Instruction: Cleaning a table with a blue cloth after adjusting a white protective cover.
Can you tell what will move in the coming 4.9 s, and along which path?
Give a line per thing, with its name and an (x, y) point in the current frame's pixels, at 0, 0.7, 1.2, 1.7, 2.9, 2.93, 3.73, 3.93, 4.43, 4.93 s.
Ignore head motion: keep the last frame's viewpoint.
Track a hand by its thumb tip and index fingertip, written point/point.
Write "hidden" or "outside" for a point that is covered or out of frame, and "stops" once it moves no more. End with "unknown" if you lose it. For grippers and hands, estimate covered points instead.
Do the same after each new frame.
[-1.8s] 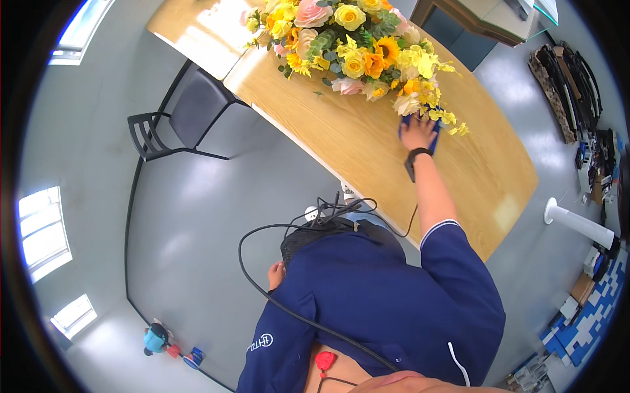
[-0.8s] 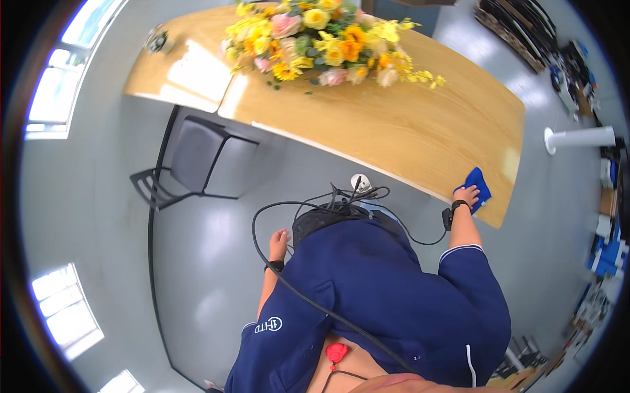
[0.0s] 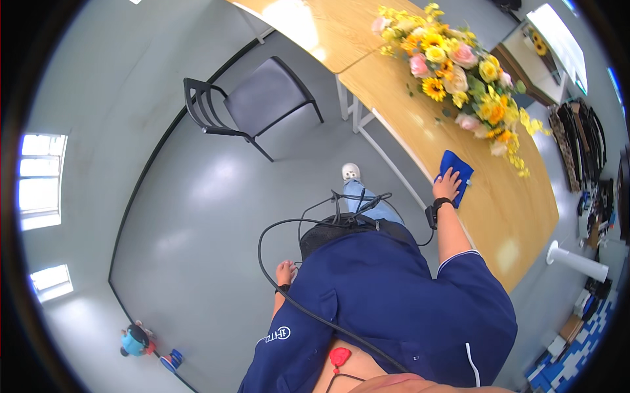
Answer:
blue cloth: (454, 176) (365, 79) (392, 65) (388, 62) (388, 62) (388, 62) (388, 62) (388, 62) hidden hidden
black plastic chair: (251, 102) (251, 102) (251, 102) (241, 102) (235, 73) (237, 71) (258, 5) (258, 5) hidden hidden
left hand: (285, 261)/(289, 260) (252, 193)/(254, 194) (188, 143)/(181, 151) (205, 137)/(203, 142) (185, 115)/(172, 117) (188, 110)/(174, 111) (241, 49)/(242, 52) (245, 37)/(245, 39) (268, 23)/(270, 15) (265, 21)/(268, 12)
right hand: (439, 177)/(450, 167) (366, 101)/(363, 86) (394, 80)/(405, 75) (372, 121)/(390, 115) (370, 116)/(378, 114) (372, 113)/(378, 112) (372, 105)/(375, 114) (374, 99)/(376, 107) (386, 87)/(396, 90) (402, 96)/(413, 102)

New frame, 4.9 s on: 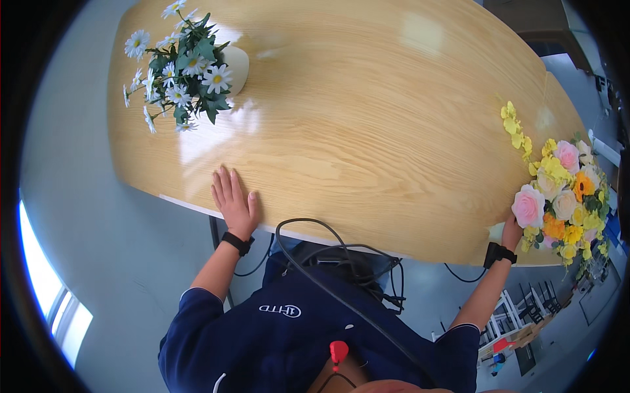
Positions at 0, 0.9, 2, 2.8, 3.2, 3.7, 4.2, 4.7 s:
blue cloth: hidden (489, 242) (481, 245) (367, 235) (367, 229) (463, 232) (468, 231) (468, 231)
left hand: (252, 192)/(233, 171) (248, 173)/(231, 157) (248, 177)/(237, 163) (243, 180)/(235, 167) stops
right hand: (514, 210)/(521, 205) (477, 239)/(488, 233) (477, 238)/(486, 232) (353, 253)/(355, 241) (358, 247)/(356, 237) (448, 242)/(459, 232) (417, 257)/(422, 257) (411, 253)/(416, 252)

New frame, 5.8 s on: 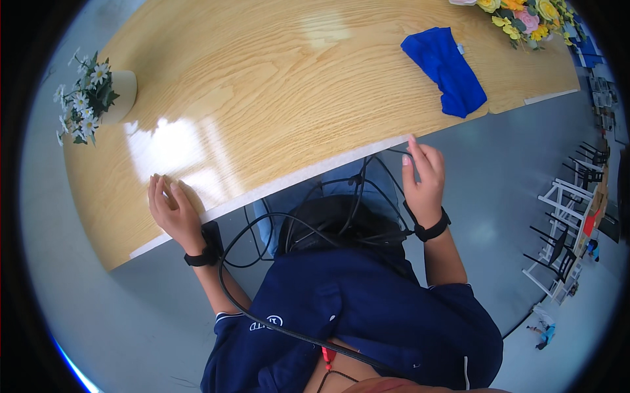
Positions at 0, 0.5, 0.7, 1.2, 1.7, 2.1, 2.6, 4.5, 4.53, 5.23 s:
right hand: (407, 157)/(409, 138) (411, 155)/(413, 137) (415, 154)/(418, 139) (417, 146)/(421, 140) (417, 142)/(419, 139) (424, 139)/(425, 136) (418, 142)/(420, 140) (399, 161)/(399, 143) (395, 164)/(393, 146) (385, 166)/(383, 141)

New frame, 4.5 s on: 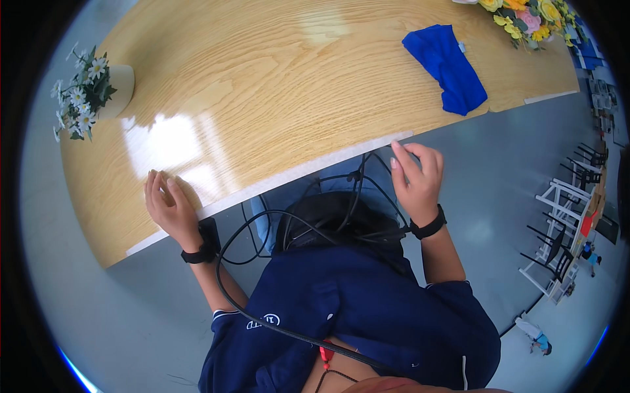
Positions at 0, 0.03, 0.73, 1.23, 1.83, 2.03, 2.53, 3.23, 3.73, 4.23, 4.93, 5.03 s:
right hand: (399, 158)/(399, 140) (395, 160)/(394, 143) (385, 162)/(383, 137) (389, 163)/(391, 148) (404, 146)/(400, 137) (402, 148)/(398, 138) (402, 142)/(396, 136) (401, 141)/(397, 139) (401, 140)/(400, 140) (399, 148)/(391, 143) (406, 148)/(399, 139) (409, 149)/(401, 139)

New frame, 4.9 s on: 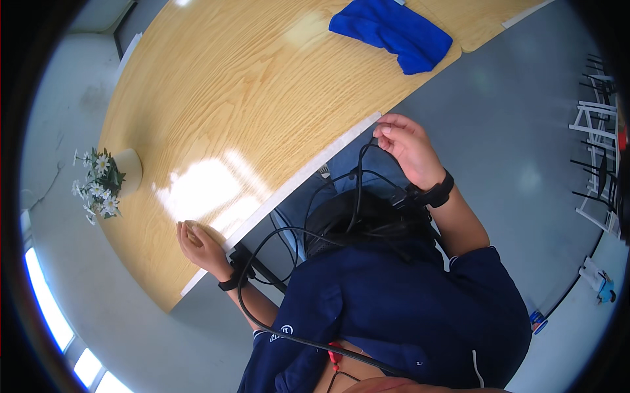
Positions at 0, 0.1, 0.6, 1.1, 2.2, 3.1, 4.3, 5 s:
blue cloth: (395, 32) (395, 32) (395, 32) (394, 27) (285, 94) (269, 113) (221, 180) (182, 246)
left hand: (193, 227)/(184, 224) (193, 227)/(184, 223) (193, 227)/(185, 223) (197, 226)/(186, 222) (200, 220)/(188, 217) (307, 149)/(274, 118) (250, 188)/(216, 160) (192, 241)/(169, 234)
right hand: (386, 127)/(376, 121) (388, 128)/(378, 121) (436, 104)/(427, 90) (425, 56)/(419, 30) (291, 162)/(274, 122) (392, 28)/(397, 12) (391, 33)/(392, 26) (391, 36)/(394, 27)

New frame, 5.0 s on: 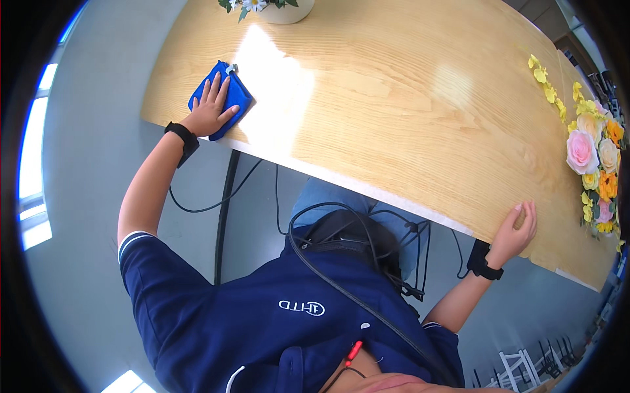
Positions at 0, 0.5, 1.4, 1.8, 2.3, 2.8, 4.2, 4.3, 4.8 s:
blue cloth: (220, 100) (287, 73) (509, 131) (538, 152) (492, 78) hidden (303, 101) (292, 116) (237, 108)
left hand: (236, 109)/(228, 79) (305, 93)/(302, 52) (514, 166)/(529, 132) (543, 189)/(553, 156) (516, 121)/(520, 86) unknown
right hand: (520, 205)/(525, 203) (518, 206)/(523, 204) (505, 205)/(513, 202) (503, 205)/(511, 201) (510, 208)/(516, 203) (513, 210)/(519, 207) (519, 206)/(522, 205) stops

